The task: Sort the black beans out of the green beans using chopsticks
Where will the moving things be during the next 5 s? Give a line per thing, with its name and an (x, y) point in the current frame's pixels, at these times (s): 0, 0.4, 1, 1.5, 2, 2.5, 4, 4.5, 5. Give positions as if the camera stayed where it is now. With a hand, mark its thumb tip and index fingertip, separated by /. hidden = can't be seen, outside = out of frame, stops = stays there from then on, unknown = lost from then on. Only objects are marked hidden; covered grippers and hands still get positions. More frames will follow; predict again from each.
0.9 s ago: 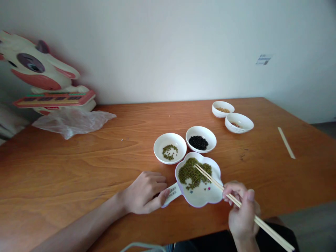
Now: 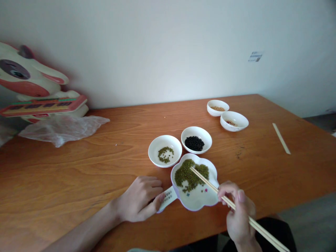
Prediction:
pair of wooden chopsticks: (235, 206) (233, 203) (230, 199) (232, 199) (232, 199) (234, 201) (237, 204) (234, 204) (232, 204)
right hand: (241, 193)/(220, 201) (248, 195)/(220, 198) (231, 186)/(217, 195) (232, 186)/(218, 196) (235, 186)/(219, 195) (236, 188)/(220, 195) (246, 191)/(222, 198) (251, 199)/(221, 198) (246, 200)/(218, 198)

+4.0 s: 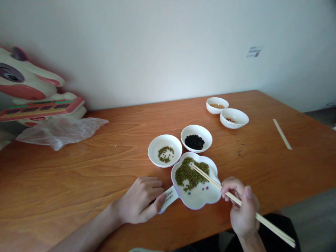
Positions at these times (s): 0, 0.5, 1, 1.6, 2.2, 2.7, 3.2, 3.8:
pair of wooden chopsticks: (239, 202) (236, 202) (234, 202) (236, 202) (234, 201) (234, 198) (238, 198) (228, 149)
right hand: (248, 188)/(224, 196) (254, 197)/(222, 196) (248, 198)/(219, 197) (247, 192)/(221, 197) (250, 195)/(220, 195) (239, 185)/(220, 193) (247, 184)/(224, 194) (219, 132)/(211, 157)

